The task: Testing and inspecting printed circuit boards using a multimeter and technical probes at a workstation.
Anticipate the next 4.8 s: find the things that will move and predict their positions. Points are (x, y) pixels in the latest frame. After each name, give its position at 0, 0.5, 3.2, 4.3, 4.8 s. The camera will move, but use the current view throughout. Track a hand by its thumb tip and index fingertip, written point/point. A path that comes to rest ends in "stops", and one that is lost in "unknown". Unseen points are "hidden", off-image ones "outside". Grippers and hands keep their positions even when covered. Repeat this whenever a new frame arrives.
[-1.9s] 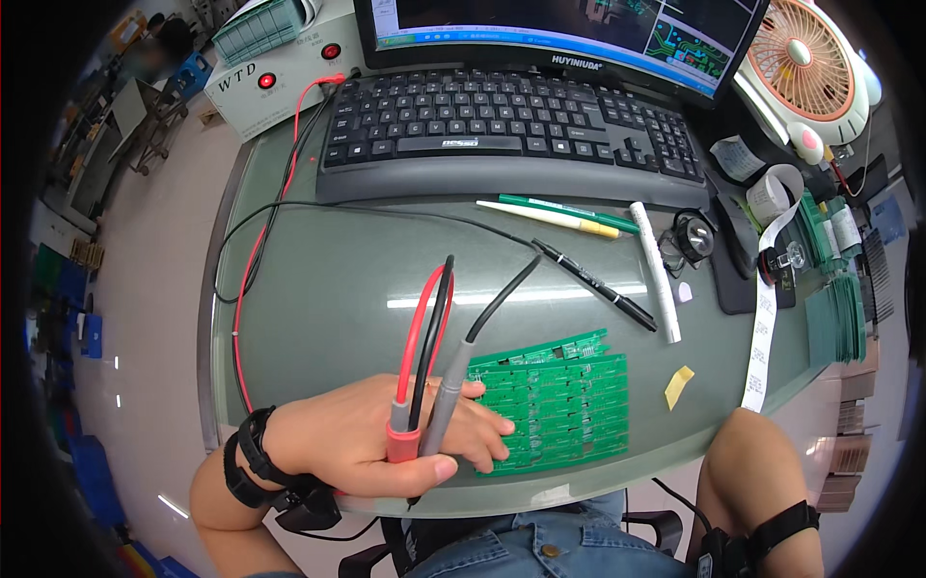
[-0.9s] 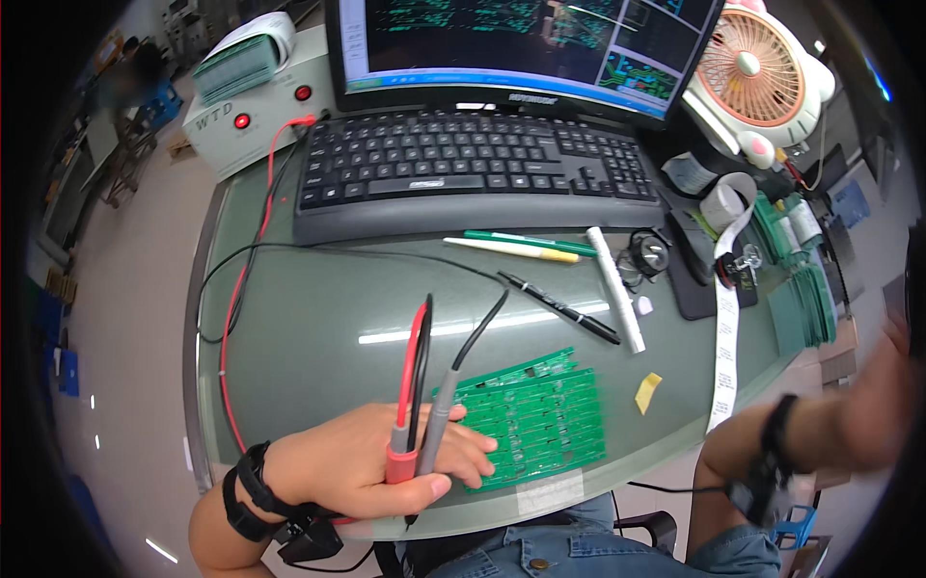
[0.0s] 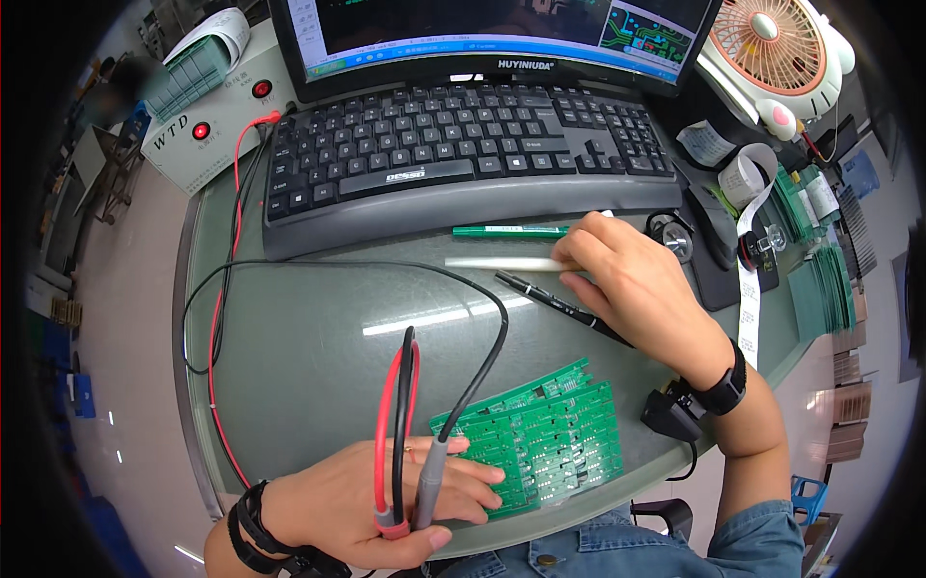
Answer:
white craft knife with yellow collar: (524, 264) (670, 386) (612, 403) (618, 416) (617, 416)
right hand: (577, 280)/(573, 259) (623, 417)/(617, 389) (546, 448)/(545, 429) (545, 452)/(557, 430) (545, 454)/(554, 430)

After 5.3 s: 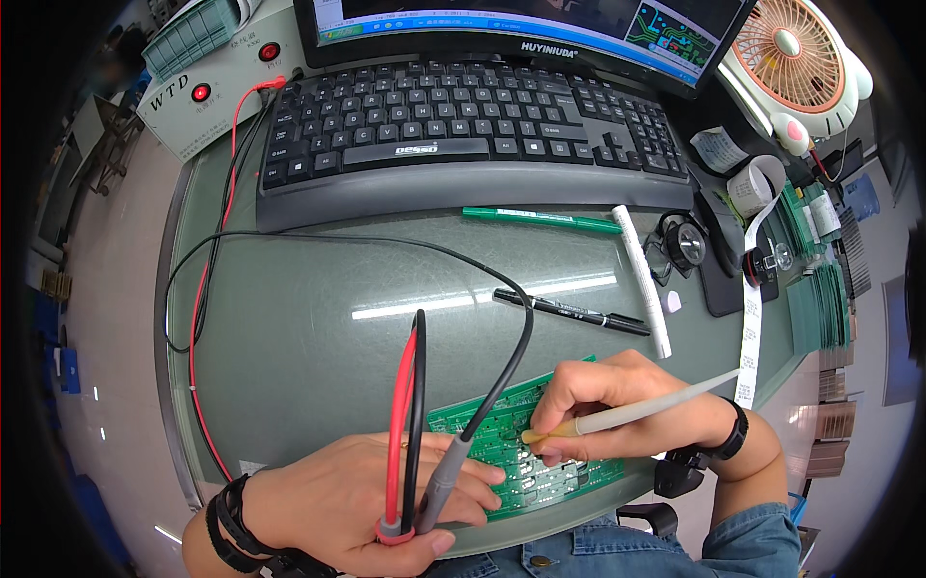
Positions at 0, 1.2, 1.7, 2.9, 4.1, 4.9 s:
white craft knife with yellow collar: (625, 413) (630, 446) (626, 442) (627, 445) (626, 442) (628, 450)
right hand: (548, 455)/(553, 429) (559, 474)/(549, 450) (544, 461)/(545, 443) (544, 458)/(552, 438) stops

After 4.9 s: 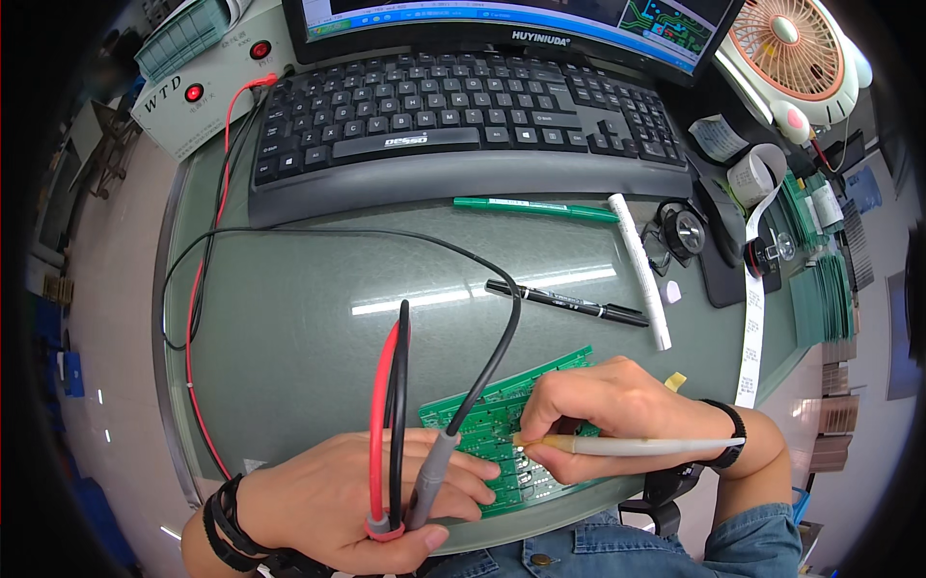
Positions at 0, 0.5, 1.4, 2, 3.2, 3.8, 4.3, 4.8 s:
red multimeter probe: (385, 532) (385, 529) (299, 469) (324, 458) (325, 424) stops
gray multimeter probe: (430, 481) (431, 478) (319, 431) (337, 407) (341, 360) stops
white craft knife with yellow collar: (625, 447) (637, 449) (600, 257) (615, 476) (607, 441) stops
green marker pen: (535, 208) (535, 208) (537, 212) (592, 395) (611, 419) stops
green marker cap: (592, 214) (592, 214) (522, 342) (450, 454) (439, 406) stops
left hand: (432, 531)/(479, 519) (437, 532)/(481, 517) (380, 490)/(455, 493) (411, 465)/(455, 459) (399, 410)/(418, 466) (404, 406)/(422, 464) stops
right hand: (539, 452)/(547, 432) (541, 461)/(534, 434) (592, 240)/(586, 212) (505, 505)/(528, 438) (531, 444)/(557, 423) stops

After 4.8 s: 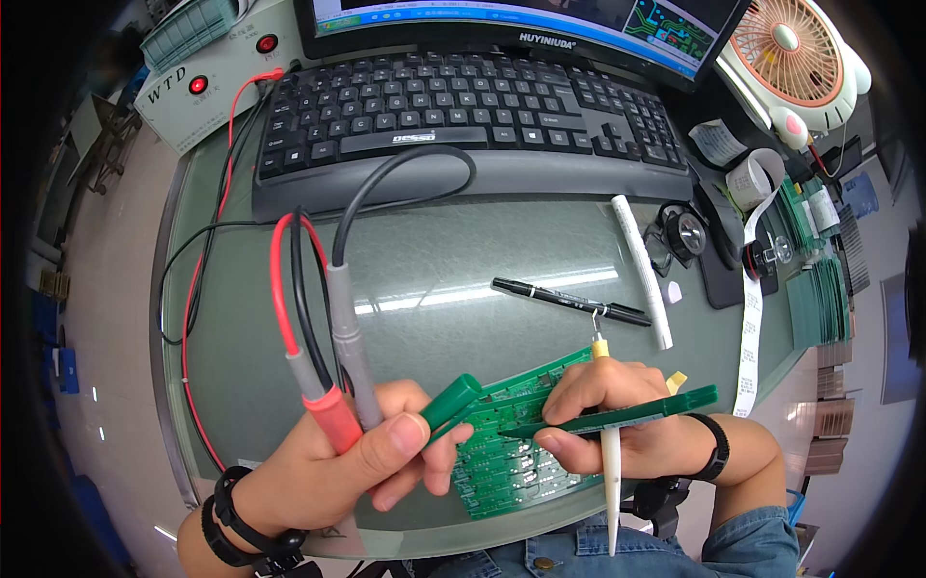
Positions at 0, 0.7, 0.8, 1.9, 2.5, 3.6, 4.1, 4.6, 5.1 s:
red multimeter probe: (336, 420) (341, 420) (351, 418) (301, 227) (261, 262) (407, 442) (284, 487) (304, 429) (351, 445)
gray multimeter probe: (352, 354) (362, 355) (373, 352) (290, 149) (240, 198) (511, 360) (526, 442) (594, 411) (605, 358)
white craft knife with yellow collar: (609, 441) (676, 399) (691, 388) (589, 343) (558, 480) (589, 422) (596, 437) (669, 389) (668, 370)
green marker pen: (613, 416) (642, 340) (639, 327) (567, 251) stops
green marker cap: (450, 402) (443, 386) (449, 383) hidden (614, 282) stops
green circuit board panel: (528, 454) (528, 454) (528, 454) (528, 454) (545, 495) (444, 533) (435, 495) (423, 496) (461, 498)
left hand: (414, 399)/(432, 462) (411, 413)/(434, 457) (419, 415)/(440, 457) (350, 168)/(386, 211) (283, 197)/(340, 242) (485, 442)/(465, 461) (320, 469)/(352, 502) (357, 426)/(381, 468) (423, 430)/(408, 451)
right hand: (533, 442)/(560, 424) (595, 382)/(596, 364) (602, 368)/(600, 354) (547, 356)/(563, 291) (525, 516)/(487, 465) (478, 416)/(467, 399) (495, 464)/(503, 446) (551, 441)/(560, 417) (562, 410)/(578, 378)

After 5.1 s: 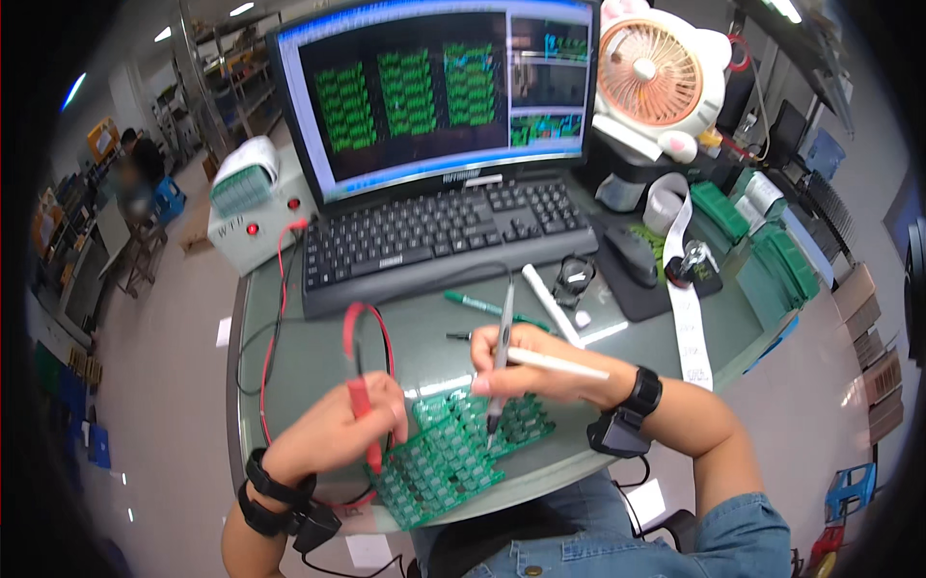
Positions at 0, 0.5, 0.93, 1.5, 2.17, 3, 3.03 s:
red multimeter probe: (365, 419) (383, 400) (397, 418) (404, 422) (365, 413) (385, 420) (385, 420)
gray multimeter probe: (501, 361) (503, 363) (515, 372) stops
white craft knife with yellow collar: (550, 363) (544, 387) (535, 402) (535, 405) (548, 400) (527, 412) (527, 412)
left hand: (399, 404)/(399, 432) (422, 394)/(419, 402) (442, 423)/(432, 411) (448, 426)/(436, 413) (394, 399)/(405, 435) (413, 406)/(428, 448) (413, 406)/(428, 448)
right hand: (474, 390)/(492, 379) (474, 397)/(490, 390) (476, 413)/(495, 402) (478, 415)/(495, 404) (482, 410)/(500, 405) (473, 411)/(490, 407) (472, 411)/(490, 407)

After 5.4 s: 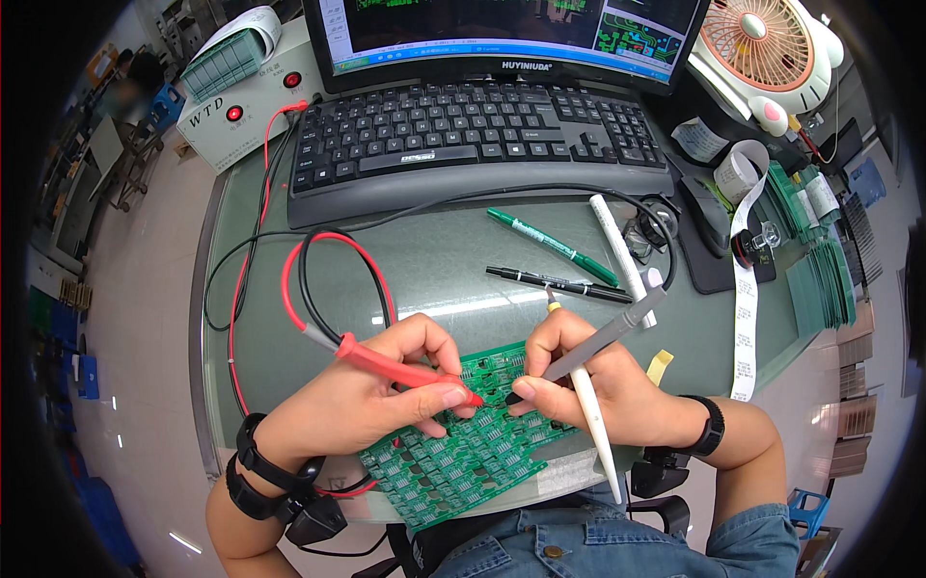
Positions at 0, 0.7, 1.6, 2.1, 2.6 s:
red multimeter probe: (405, 374) (424, 399) (190, 238) (365, 302) (327, 323)
gray multimeter probe: (587, 348) (454, 356) (156, 208) (375, 226) (322, 267)
white craft knife with yellow collar: (589, 400) (535, 417) (630, 453) (761, 296) (601, 344)
green circuit board panel: (454, 462) (450, 467) (485, 381) (533, 373) (516, 407)
left hand: (462, 393)/(452, 370) (473, 436)/(478, 411) (186, 184)/(248, 159) (436, 298)/(466, 372) (362, 288)/(409, 355)
right hand: (518, 390)/(536, 382) (467, 418)/(482, 356) (602, 414)/(567, 387) (695, 273)/(611, 213) (553, 346)/(547, 318)

